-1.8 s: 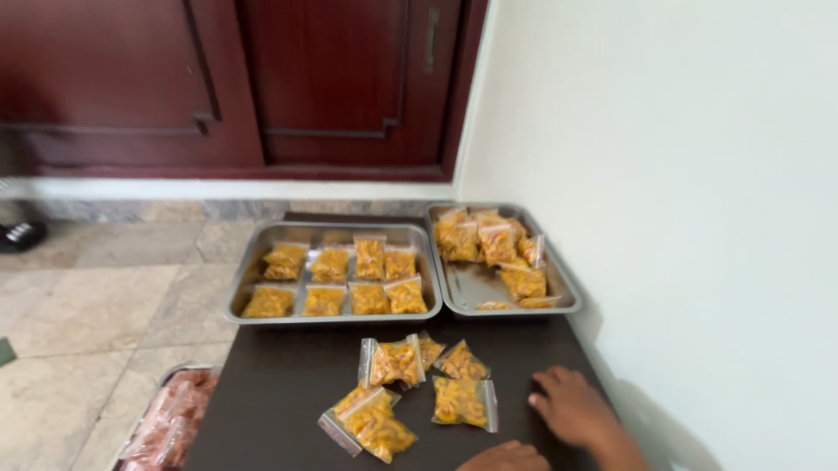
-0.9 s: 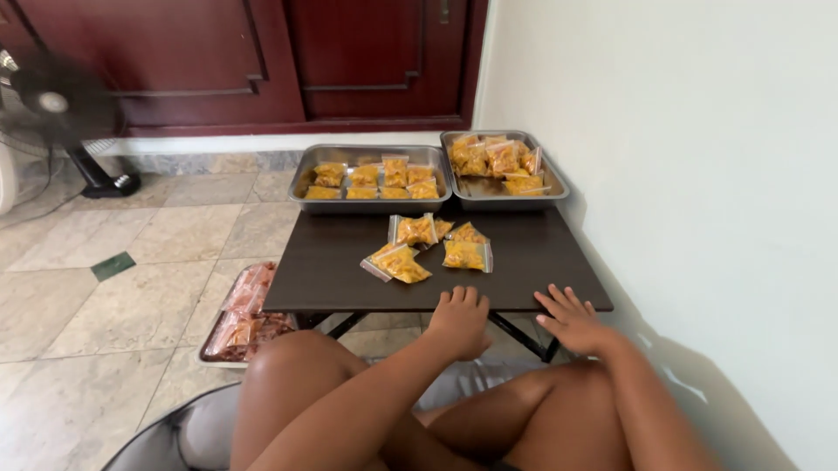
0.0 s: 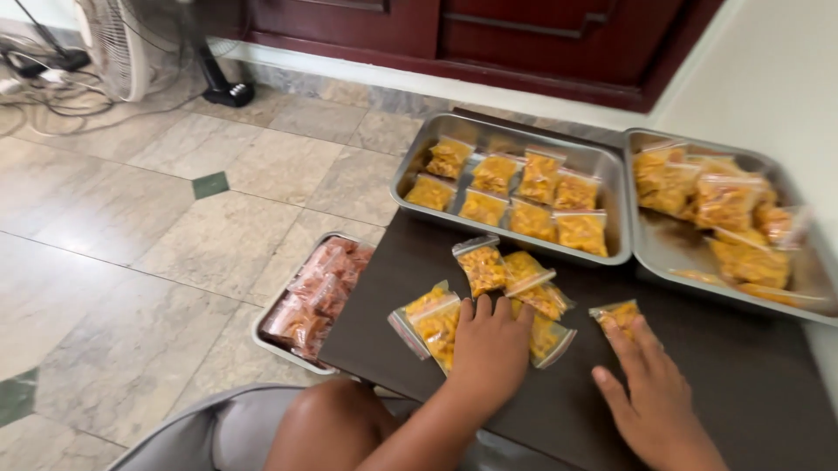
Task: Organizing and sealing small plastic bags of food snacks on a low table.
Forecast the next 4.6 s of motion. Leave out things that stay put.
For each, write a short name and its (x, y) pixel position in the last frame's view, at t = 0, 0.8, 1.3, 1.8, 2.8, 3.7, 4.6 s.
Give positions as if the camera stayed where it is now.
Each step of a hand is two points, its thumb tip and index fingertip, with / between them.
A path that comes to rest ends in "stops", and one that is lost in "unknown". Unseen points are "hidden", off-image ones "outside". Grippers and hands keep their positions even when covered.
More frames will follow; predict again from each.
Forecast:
small zip bag of orange snacks: (618, 318) (649, 414) (650, 410) (642, 410) (632, 403) (652, 385) (660, 400)
left hand: (514, 336)/(525, 306) (600, 423)/(620, 385) (620, 426)/(618, 414) (630, 414)/(628, 403) (632, 422)/(627, 411) (638, 427)/(628, 412) (642, 427)/(638, 408)
right hand: (600, 375)/(611, 326) (606, 424)/(601, 403) (639, 467)/(646, 441) (653, 431)/(704, 372) (652, 432)/(657, 434) (678, 418)/(695, 427) (665, 447)/(647, 425)

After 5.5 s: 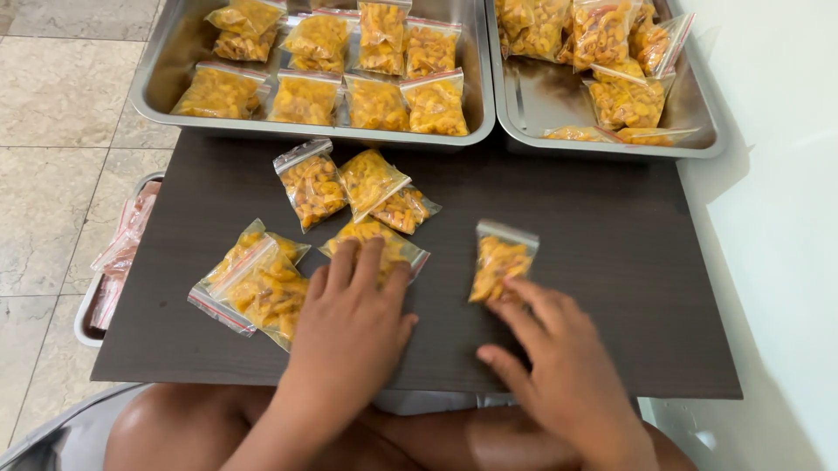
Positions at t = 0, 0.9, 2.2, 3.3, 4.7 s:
small zip bag of orange snacks: (500, 263) (630, 217) (630, 217) (630, 217) (631, 210)
small zip bag of yellow snacks: (377, 249) (486, 334) (516, 319) (629, 310) (654, 296)
small zip bag of orange snacks: (407, 209) (407, 209) (407, 209) (407, 209) (399, 247)
small zip bag of yellow snacks: (371, 182) (371, 182) (371, 182) (371, 199) (374, 218)
left hand: (412, 323)/(400, 271) (462, 374)/(475, 324) (512, 349)/(518, 323) (433, 284)/(410, 219) (412, 271)/(406, 267)
right hand: (482, 351)/(493, 302) (522, 368)/(488, 324) (548, 358)/(580, 328) (620, 325)/(628, 326) (640, 251)/(654, 215)

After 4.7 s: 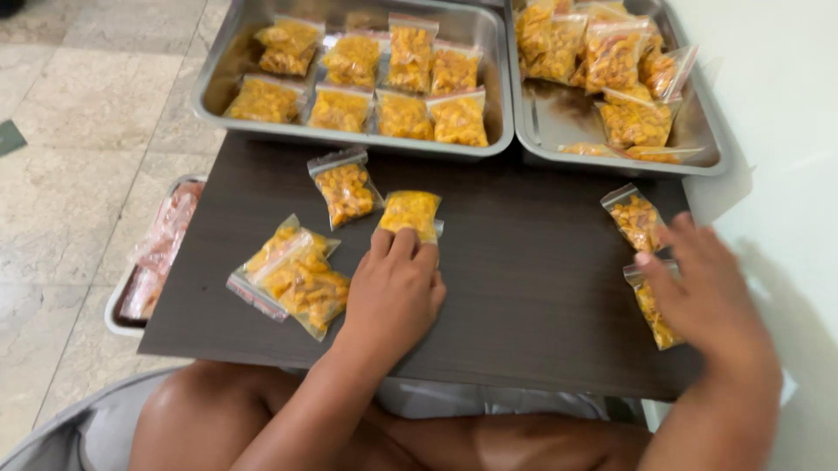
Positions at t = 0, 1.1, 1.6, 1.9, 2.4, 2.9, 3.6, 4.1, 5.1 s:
small zip bag of orange snacks: (426, 238) (422, 249) (474, 277) (513, 319) (531, 324) (504, 311) (573, 226) (559, 216) (559, 216)
small zip bag of yellow snacks: (411, 217) (411, 217) (411, 217) (411, 217) (411, 217) (411, 217) (447, 256) (520, 310) (598, 308)
small zip bag of yellow snacks: (304, 284) (304, 284) (304, 284) (304, 284) (304, 284) (304, 284) (304, 284) (304, 284) (327, 276)
small zip bag of yellow snacks: (272, 259) (272, 259) (272, 259) (272, 259) (272, 259) (272, 259) (272, 259) (272, 259) (327, 248)
left hand: (430, 269)/(424, 265) (412, 272)/(418, 253) (453, 295)/(457, 243) (506, 344)/(518, 295) (510, 331)/(520, 305) (446, 261)/(432, 209) (461, 301)/(457, 269) (491, 321)/(502, 321) (354, 286)/(318, 243)
right hand: (645, 261)/(659, 228) (669, 321)/(664, 311) (531, 335)/(520, 325) (542, 336)/(537, 275) (550, 333)/(590, 286) (533, 350)/(541, 312) (540, 295)/(567, 249) (568, 305)/(554, 253) (603, 370)/(606, 313)

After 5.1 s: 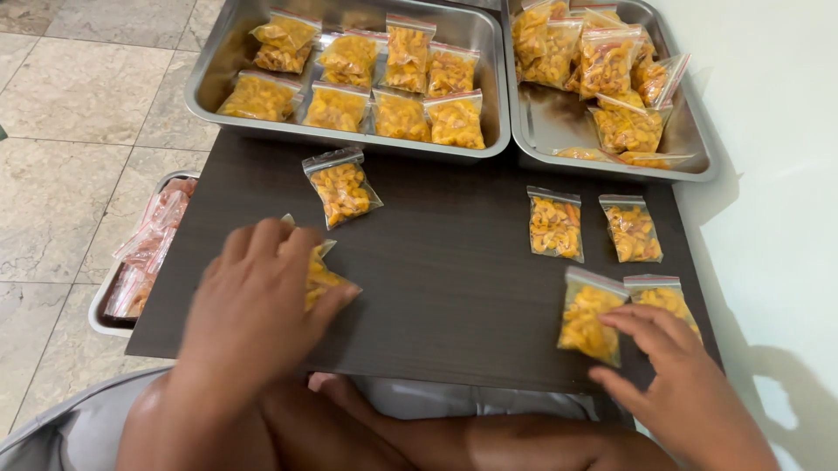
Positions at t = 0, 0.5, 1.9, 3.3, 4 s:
small zip bag of yellow snacks: (592, 315) (571, 317) (584, 314) stops
small zip bag of yellow snacks: (322, 281) (372, 285) (546, 341) (506, 320) (491, 217)
small zip bag of yellow snacks: (322, 252) (350, 248) (315, 264) (315, 264) (353, 252)
left hand: (350, 292)/(313, 248) (384, 297)/(352, 260) (500, 349)/(533, 313) (444, 284)/(437, 258) (368, 302)/(362, 273)
right hand: (596, 377)/(599, 320) (573, 346)/(558, 338) (520, 364)/(536, 322) (513, 374)/(504, 342) (473, 361)/(490, 305)

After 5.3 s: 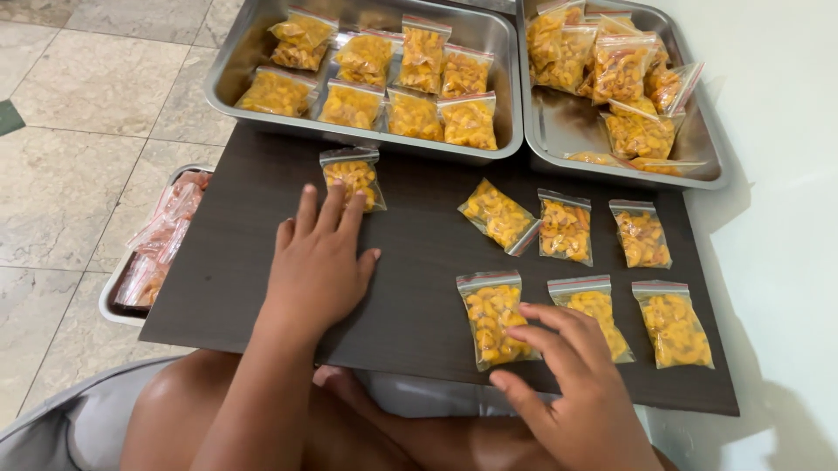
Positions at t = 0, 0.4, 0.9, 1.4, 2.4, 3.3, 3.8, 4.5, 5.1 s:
small zip bag of yellow snacks: (496, 318) (508, 309) (513, 301) stops
small zip bag of orange snacks: (352, 179) (363, 223) (521, 366) (530, 366) (513, 392) (408, 266) (423, 291) (421, 322) (509, 380)
left hand: (375, 251)/(358, 193) (370, 258)/(363, 245) (489, 348)/(503, 332) (524, 381)/(521, 357) (509, 378)/(534, 340) (388, 272)/(407, 233) (430, 296)/(426, 252) (427, 328)/(432, 267) (515, 402)/(516, 350)
right hand: (499, 374)/(511, 333) (499, 347)/(497, 327) (517, 401)/(523, 331) (558, 368)/(583, 307) (519, 380)/(517, 341) (522, 351)/(533, 362) (521, 359)/(529, 366) (502, 361)/(511, 368) (545, 359)/(545, 359)

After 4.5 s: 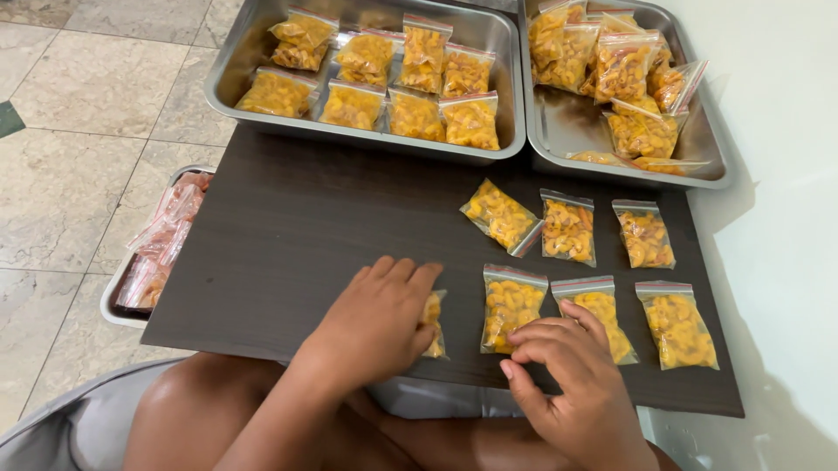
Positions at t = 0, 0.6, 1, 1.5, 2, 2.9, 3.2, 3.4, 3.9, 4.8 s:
small zip bag of orange snacks: (426, 322) (513, 381) (516, 382) (522, 395) (514, 392) (531, 416) (540, 405) (522, 396) (537, 361) (536, 430)
left hand: (431, 327)/(436, 266) (520, 402)/(521, 350) (545, 429)/(539, 327) (534, 372)/(512, 376) (535, 369)/(519, 387) (514, 366)/(518, 362) (513, 395)/(503, 395) (499, 404)/(477, 405) (496, 390)/(474, 395) (533, 401)/(532, 388)
right hand: (507, 361)/(515, 368) (550, 359)/(550, 359) (552, 364)/(551, 370) (564, 366)/(557, 368) (506, 448)/(522, 322) (523, 380)/(527, 366) (531, 386)/(528, 385) (531, 381)/(524, 375) (581, 409)/(560, 356) (540, 388)/(547, 392)

